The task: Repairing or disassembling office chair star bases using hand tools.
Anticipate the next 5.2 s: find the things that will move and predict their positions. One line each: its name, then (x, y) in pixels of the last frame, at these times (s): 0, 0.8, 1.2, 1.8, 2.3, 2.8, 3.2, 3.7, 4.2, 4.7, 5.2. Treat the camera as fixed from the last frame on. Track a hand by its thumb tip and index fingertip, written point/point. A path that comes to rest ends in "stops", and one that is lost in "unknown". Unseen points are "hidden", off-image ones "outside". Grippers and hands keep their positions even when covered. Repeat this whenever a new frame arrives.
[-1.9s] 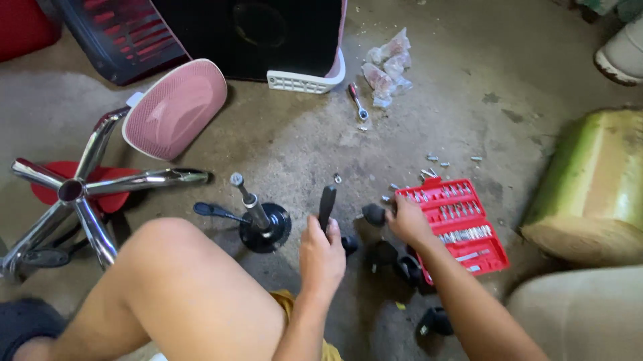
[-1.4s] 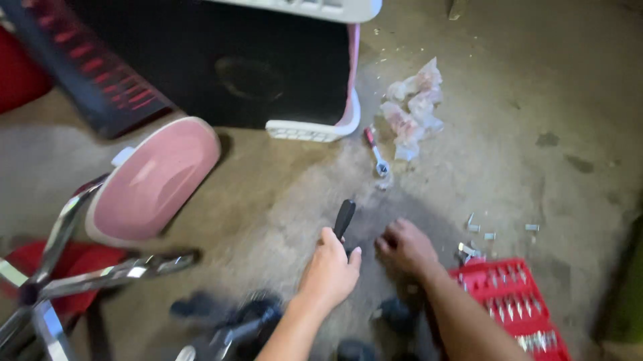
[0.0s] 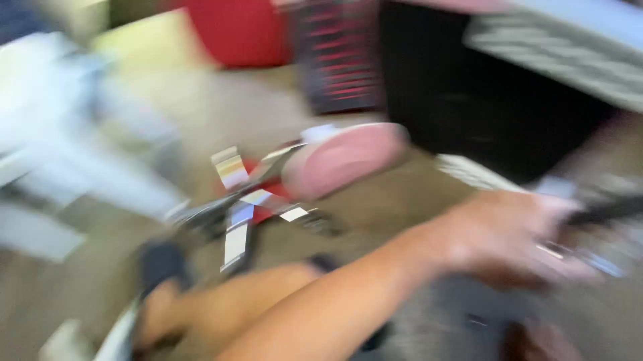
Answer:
black-handled screwdriver: (598, 214) outside outside outside outside outside outside outside outside outside outside
ratchet wrench with red and black handle: (553, 251) outside outside outside outside outside outside outside outside outside outside
left hand: (586, 281)/(569, 240) outside outside outside outside outside outside outside outside outside outside
right hand: (457, 325)/(459, 309) outside outside outside outside outside outside outside outside outside outside

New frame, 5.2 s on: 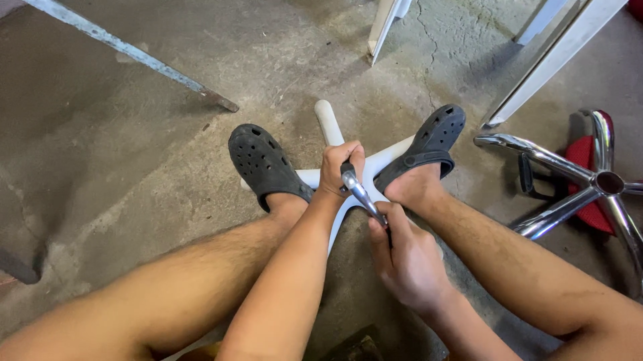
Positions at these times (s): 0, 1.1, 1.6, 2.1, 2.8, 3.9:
black-handled screwdriver: (348, 169) (346, 173) (338, 177) (338, 177) (339, 176) (330, 140)
ratchet wrench with red and black handle: (374, 211) (362, 224) (382, 248) (373, 221) (366, 265) (387, 248)
left hand: (359, 148)/(353, 160) (361, 149)/(356, 163) (358, 152)/(353, 163) (358, 153)/(353, 164) (360, 152)/(354, 164) (342, 147)/(336, 146)
right hand: (371, 225)/(375, 214) (360, 237)/(363, 230) (363, 245)/(369, 238) (362, 237)/(366, 226) (377, 209)/(383, 191) (407, 224)/(411, 210)

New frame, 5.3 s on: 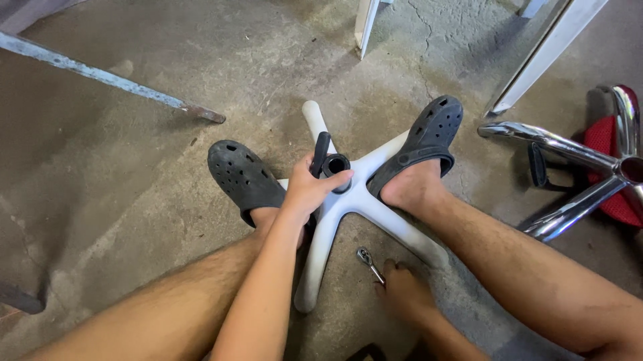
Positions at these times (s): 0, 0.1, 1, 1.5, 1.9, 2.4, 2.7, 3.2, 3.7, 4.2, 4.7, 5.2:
black-handled screwdriver: (318, 160) (318, 161) (319, 165) (262, 98) (286, 148) (313, 190) (324, 209) (317, 215) (318, 215) (317, 217) (320, 214) (322, 213)
left hand: (350, 175)/(335, 164) (348, 177)/(334, 161) (347, 178)/(335, 161) (277, 101)/(268, 116) (294, 147)/(303, 144) (322, 184)/(319, 178) (332, 204)/(330, 200) (326, 207)/(323, 191) (332, 209)/(320, 188) (330, 212)/(319, 189) (334, 211)/(315, 187) (337, 208)/(316, 188)
right hand: (420, 247)/(428, 228) (422, 249)/(431, 229) (378, 188)/(391, 165) (313, 172)/(342, 147) (329, 171)/(338, 159) (373, 247)/(376, 196) (376, 257)/(381, 197) (384, 250)/(379, 197) (337, 193)/(356, 153) (326, 188)/(332, 173) (323, 182)/(337, 172) (351, 186)/(351, 165)

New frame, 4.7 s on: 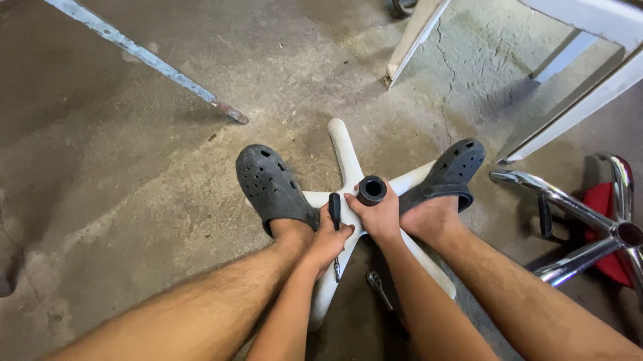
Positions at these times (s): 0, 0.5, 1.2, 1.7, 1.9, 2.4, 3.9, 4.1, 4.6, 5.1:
black-handled screwdriver: (336, 227) (342, 225) (346, 218) (426, 216) (469, 196) (465, 211) (403, 268) (394, 276) (454, 303) (454, 303)
left hand: (352, 226)/(333, 200) (355, 223)/(334, 201) (341, 201)/(347, 200) (373, 192)/(363, 169) (341, 194)/(335, 164) (380, 204)/(369, 174) (341, 177)/(363, 179) (344, 182)/(361, 180) (392, 204)/(380, 176) (366, 178)/(364, 167)
right hand: (347, 196)/(361, 189) (373, 204)/(374, 184) (397, 219)/(387, 211) (428, 204)/(429, 207) (473, 194)/(468, 199) (482, 208)/(471, 214) (380, 277)/(381, 280) (379, 291)/(384, 286) (399, 264)/(414, 245) (406, 272)/(415, 242)

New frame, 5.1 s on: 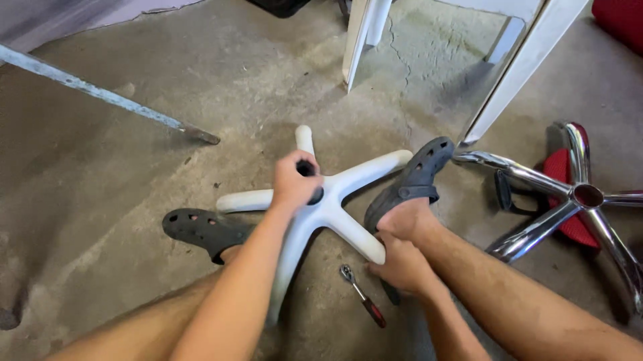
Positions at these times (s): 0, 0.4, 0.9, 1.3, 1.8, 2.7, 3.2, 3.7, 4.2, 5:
white five-arm chair base with black center tube: (313, 202) (297, 173) (314, 202) (320, 214) (324, 216) stops
left hand: (320, 178)/(316, 168) (243, 172)/(219, 157) (255, 216)/(242, 202) (276, 211)/(277, 207) (284, 215)/(285, 213) (288, 217)/(286, 215) (289, 218)/(287, 217) (288, 216)/(286, 209) (287, 218)/(285, 208) (287, 218)/(280, 206)
right hand: (371, 264)/(379, 234) (373, 294)/(360, 238) (316, 349)/(305, 293) (302, 339)/(296, 310) (297, 322)/(299, 312) (325, 276)/(322, 257) (336, 227)/(341, 213) (335, 231)/(344, 214) (345, 238)/(351, 229) (340, 241)/(346, 232)

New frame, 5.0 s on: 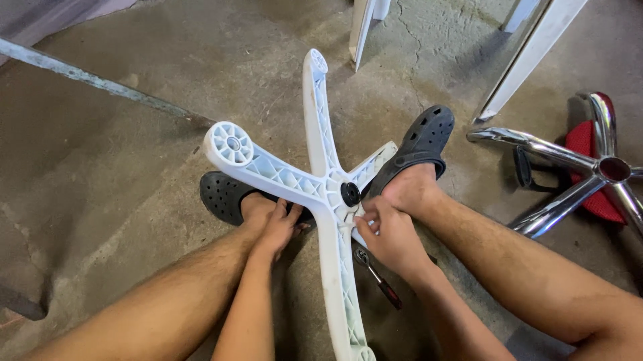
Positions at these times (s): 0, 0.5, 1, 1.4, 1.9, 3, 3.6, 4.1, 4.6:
white five-arm chair base with black center tube: (341, 195) (343, 195) (325, 201) (291, 202) (313, 177) (312, 207) (317, 205) (314, 215) (314, 221)
left hand: (302, 202)/(294, 190) (303, 200)/(301, 193) (301, 224)/(289, 197) outside outside (184, 232)/(186, 225) (197, 226)/(180, 212) (258, 248)/(257, 210) (257, 252)/(257, 215)
right hand: (358, 222)/(362, 213) (361, 245)/(376, 217) (365, 252)/(382, 228) (397, 248)/(413, 217) (424, 215)/(474, 193) (371, 246)/(377, 216) (369, 240)/(376, 217) (360, 255)/(371, 228) (363, 264)/(371, 231)

